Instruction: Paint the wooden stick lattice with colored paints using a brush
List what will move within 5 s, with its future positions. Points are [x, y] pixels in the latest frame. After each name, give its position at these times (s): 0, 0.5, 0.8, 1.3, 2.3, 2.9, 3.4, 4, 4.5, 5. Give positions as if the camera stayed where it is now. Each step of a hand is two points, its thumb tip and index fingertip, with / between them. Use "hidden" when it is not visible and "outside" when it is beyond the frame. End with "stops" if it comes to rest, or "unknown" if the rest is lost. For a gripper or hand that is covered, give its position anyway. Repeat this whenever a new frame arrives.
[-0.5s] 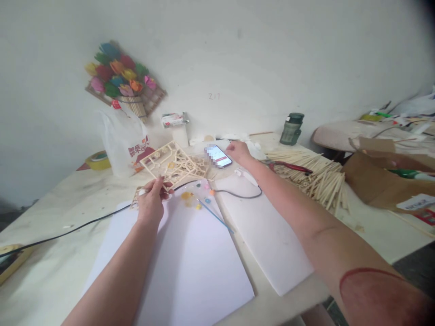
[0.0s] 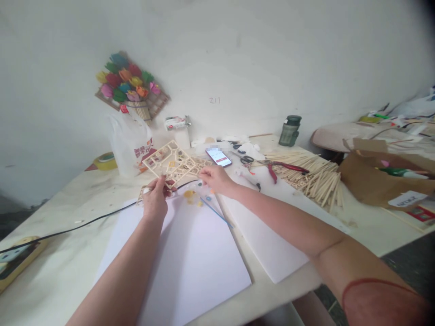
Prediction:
right hand: [200, 176]/[200, 181] [183, 191]/[186, 191] [179, 195]/[183, 198] [179, 196]/[187, 202] [179, 201]/[183, 204] [193, 172]/[196, 179] [229, 153]/[227, 149] [218, 160]/[222, 153] [213, 161]/[219, 151] [213, 158]/[219, 150]

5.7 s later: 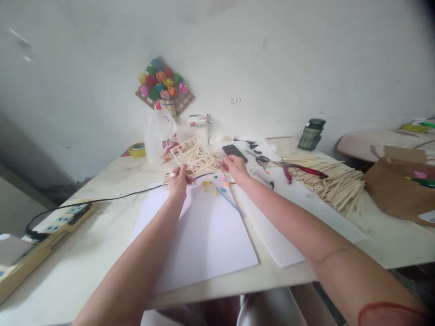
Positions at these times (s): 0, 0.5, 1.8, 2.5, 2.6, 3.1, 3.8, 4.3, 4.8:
wooden stick lattice: [191, 155] [194, 168] [191, 167] [189, 165] [189, 165] [194, 167] stops
blue paintbrush: [228, 199] [228, 199] [223, 195] [239, 180] [242, 175] [254, 157] [247, 164] [245, 166] [243, 167]
left hand: [186, 163]/[186, 169] [187, 175]/[187, 181] [187, 177]/[185, 180] [186, 175]/[184, 178] [187, 175]/[185, 178] [191, 177]/[189, 181] stops
right hand: [222, 159]/[221, 162] [215, 173]/[213, 176] [234, 201]/[229, 201] [237, 181]/[233, 178] [234, 178]/[234, 173] [254, 146]/[250, 157] [249, 152]/[244, 161] [245, 154]/[243, 164] [242, 157]/[241, 165]

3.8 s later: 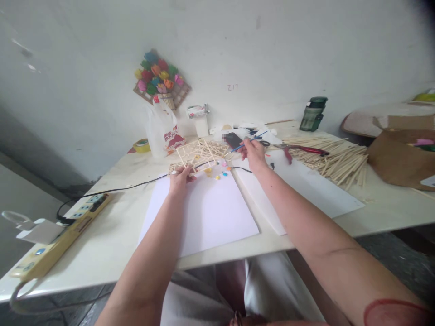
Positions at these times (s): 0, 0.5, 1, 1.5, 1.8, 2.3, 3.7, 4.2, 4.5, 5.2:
wooden stick lattice: [195, 155] [195, 155] [195, 155] [195, 155] [195, 155] [196, 155] [202, 156] [207, 158] stops
blue paintbrush: [245, 146] [243, 149] [241, 150] [241, 150] [240, 150] [240, 150] [235, 150] [229, 154] stops
left hand: [193, 164]/[192, 168] [192, 164]/[191, 168] [192, 164]/[191, 168] [192, 164]/[191, 170] [192, 165]/[192, 170] [195, 165]/[194, 169] [198, 168]/[196, 169] [202, 168]/[197, 170] stops
right hand: [245, 134]/[242, 144] [243, 137]/[241, 147] [240, 140]/[239, 148] [240, 140]/[240, 149] [239, 141]/[239, 150] [241, 141]/[240, 148] [231, 145]/[232, 150] [226, 149]/[229, 153] stops

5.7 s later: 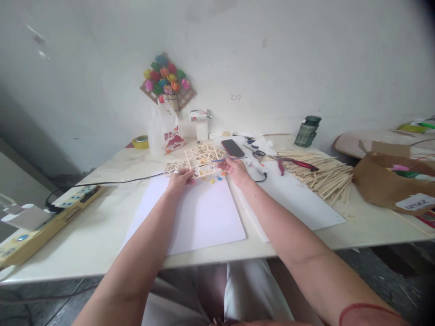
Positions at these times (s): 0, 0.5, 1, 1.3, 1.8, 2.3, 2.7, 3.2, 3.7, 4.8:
blue paintbrush: [226, 160] [231, 157] [241, 158] [241, 159] [241, 158] [242, 158] [242, 157] [240, 158] [239, 159] [235, 161]
right hand: [223, 154]/[225, 159] [230, 150]/[228, 158] [242, 149]/[240, 156] [242, 150]/[241, 157] [243, 150]/[240, 156] [244, 151]/[241, 156] [245, 153]/[242, 156] [241, 154]/[238, 156] [239, 155]/[237, 156] [232, 154]/[233, 161]

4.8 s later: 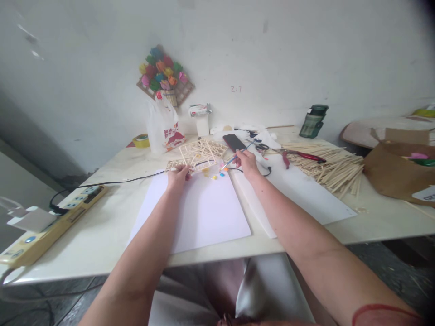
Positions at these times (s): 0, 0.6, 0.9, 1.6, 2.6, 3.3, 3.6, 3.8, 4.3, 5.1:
right hand: [234, 149]/[235, 156] [231, 150]/[232, 158] [230, 153]/[231, 159] [228, 156]/[228, 161] [231, 153]/[231, 159] [241, 148]/[238, 153] stops

